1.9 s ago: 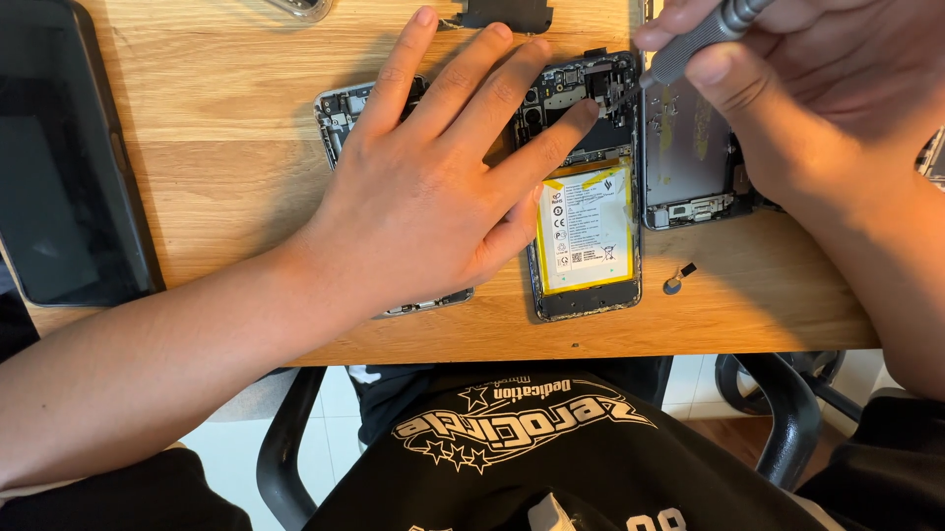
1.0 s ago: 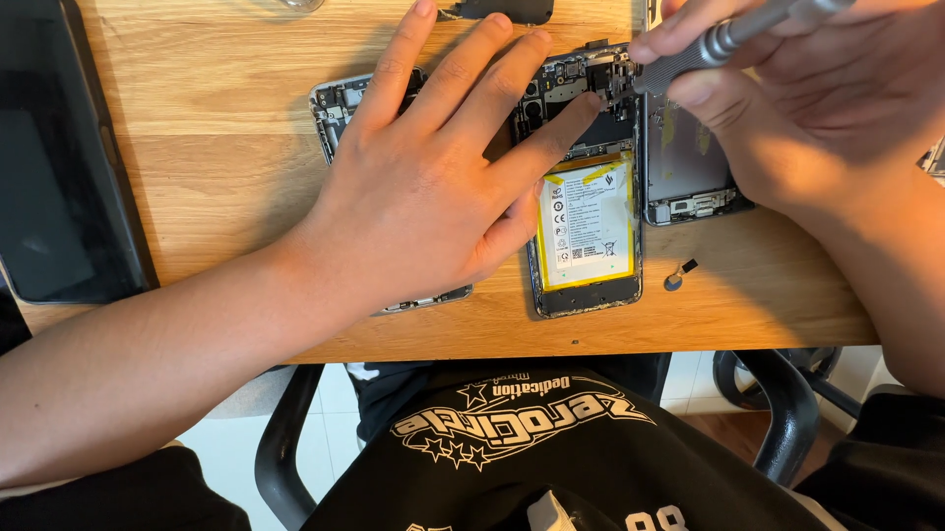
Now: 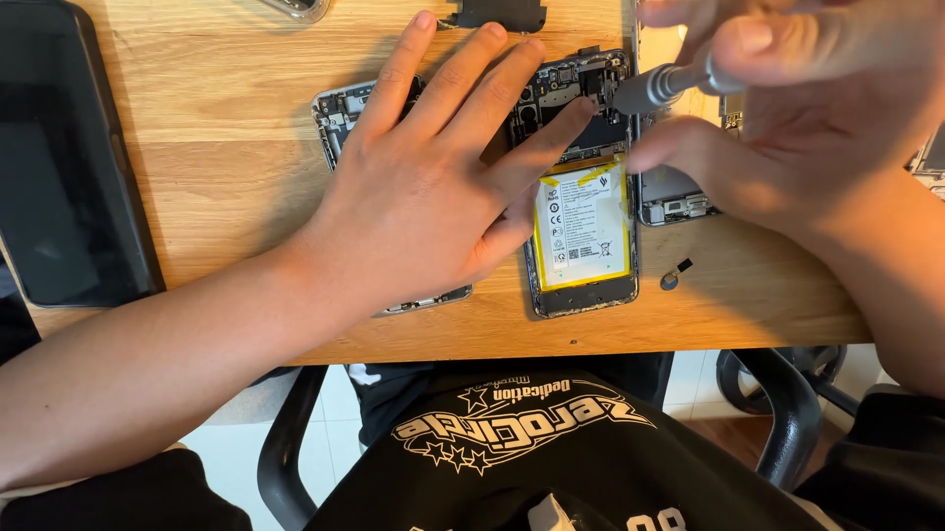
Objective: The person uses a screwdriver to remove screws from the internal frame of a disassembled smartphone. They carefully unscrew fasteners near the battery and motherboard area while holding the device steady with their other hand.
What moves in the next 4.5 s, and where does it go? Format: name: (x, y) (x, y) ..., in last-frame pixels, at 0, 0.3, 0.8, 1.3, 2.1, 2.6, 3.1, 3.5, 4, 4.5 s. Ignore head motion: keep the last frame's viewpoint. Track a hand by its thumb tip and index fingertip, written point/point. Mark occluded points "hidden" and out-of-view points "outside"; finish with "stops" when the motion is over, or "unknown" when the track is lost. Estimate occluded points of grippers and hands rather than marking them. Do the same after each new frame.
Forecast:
silver precision screwdriver: (667, 83) (670, 77) (673, 69) (669, 75) (679, 79) (693, 74) (707, 69) (670, 83) (676, 85) (692, 104)
left hand: (557, 183)/(589, 104) (547, 182)/(585, 107) (545, 179)/(582, 107) (545, 177)/(585, 109) (545, 175)/(596, 110) (533, 167)/(580, 115) (574, 174)/(592, 135) (584, 179)/(586, 179) (581, 171)/(573, 195) (584, 183)/(575, 189)
right hand: (649, 115)/(721, 34) (661, 92)/(731, 31) (684, 79)/(737, 18) (651, 94)/(738, 9) (725, 78)/(710, 61) unknown

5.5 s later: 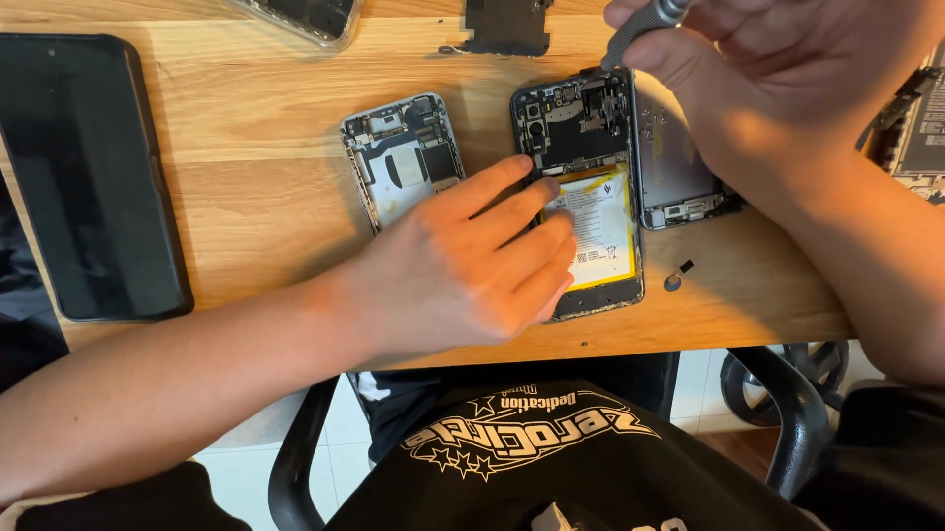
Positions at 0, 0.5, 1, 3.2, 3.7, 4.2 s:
silver precision screwdriver: (650, 21) (645, 17) (645, 24) (640, 46) stops
left hand: (579, 261)/(554, 246) (570, 248)/(549, 238) (569, 244)/(551, 231) (562, 232)/(550, 233) stops
right hand: (607, 53)/(664, 116) (621, 26)/(655, 59) (611, 42)/(647, 54) (643, 33)/(628, 26) (639, 36)/(757, 80) (637, 61)/outside

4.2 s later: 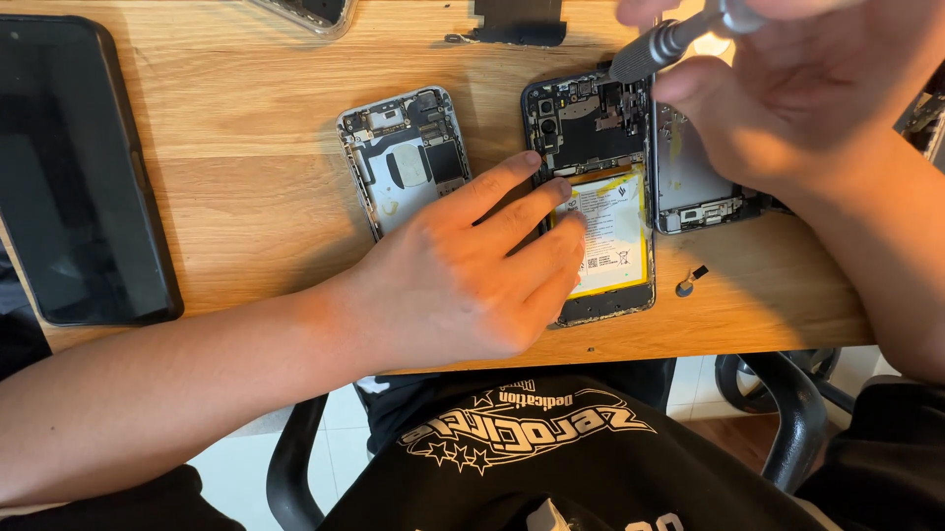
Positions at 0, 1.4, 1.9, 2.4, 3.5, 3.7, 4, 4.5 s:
silver precision screwdriver: (664, 44) hidden (740, 52) (677, 101) (676, 124) (676, 125) (680, 126) (719, 56)
left hand: (576, 247)/(564, 244) (580, 261)/(570, 247) (588, 252)/(590, 248) (598, 242)/(591, 214) (593, 225)/(596, 221) (593, 224)/(594, 220) (594, 227)/(590, 215) (585, 246)/(587, 246)

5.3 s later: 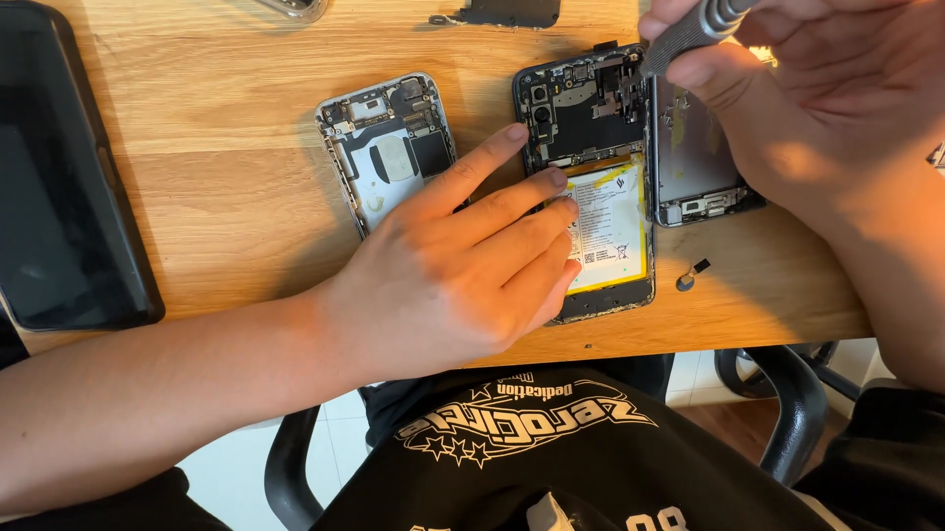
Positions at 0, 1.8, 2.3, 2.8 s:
silver precision screwdriver: (697, 30) (694, 52) (692, 49) (690, 45)
right hand: (671, 45)/(684, 22) (652, 81)/(704, 32) unknown

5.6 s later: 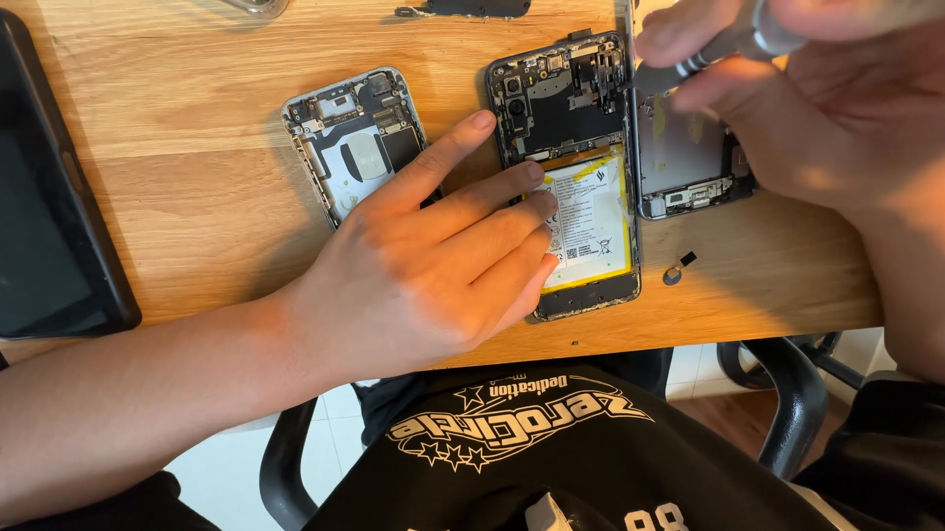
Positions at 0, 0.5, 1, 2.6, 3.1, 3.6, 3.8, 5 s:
silver precision screwdriver: (690, 62) (691, 58) (690, 54) hidden (699, 32) (729, 40) (688, 55) hidden
left hand: (552, 244)/(519, 246) (553, 244)/(515, 248) (551, 244)/(519, 246) (559, 251)/(537, 232) (558, 251)/(535, 232) (560, 223)/(564, 197) (588, 220)/(570, 188) (561, 199)/(557, 204)
right hand: (670, 124)/(789, 10) (676, 73)/(783, 12) (708, 60)/(775, 3) unknown

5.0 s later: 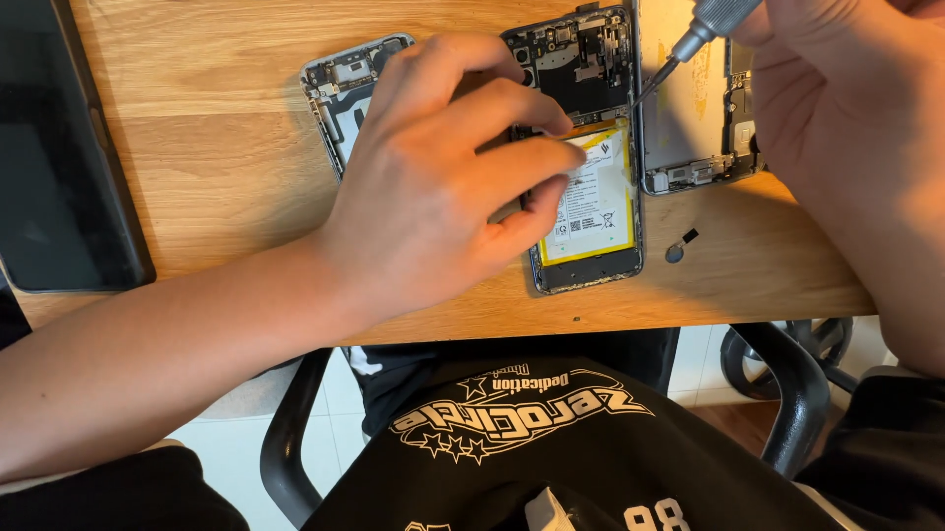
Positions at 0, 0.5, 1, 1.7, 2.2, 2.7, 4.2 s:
silver precision screwdriver: hidden (698, 46) (697, 52) (724, 65) (715, 71) (707, 76) (692, 44)
left hand: (569, 160)/(566, 164) (604, 175)/(592, 148) (592, 157)/(586, 164) (591, 154)/(595, 150) (593, 157)/(595, 156) (593, 157)/(596, 157) (571, 272)/(532, 244)

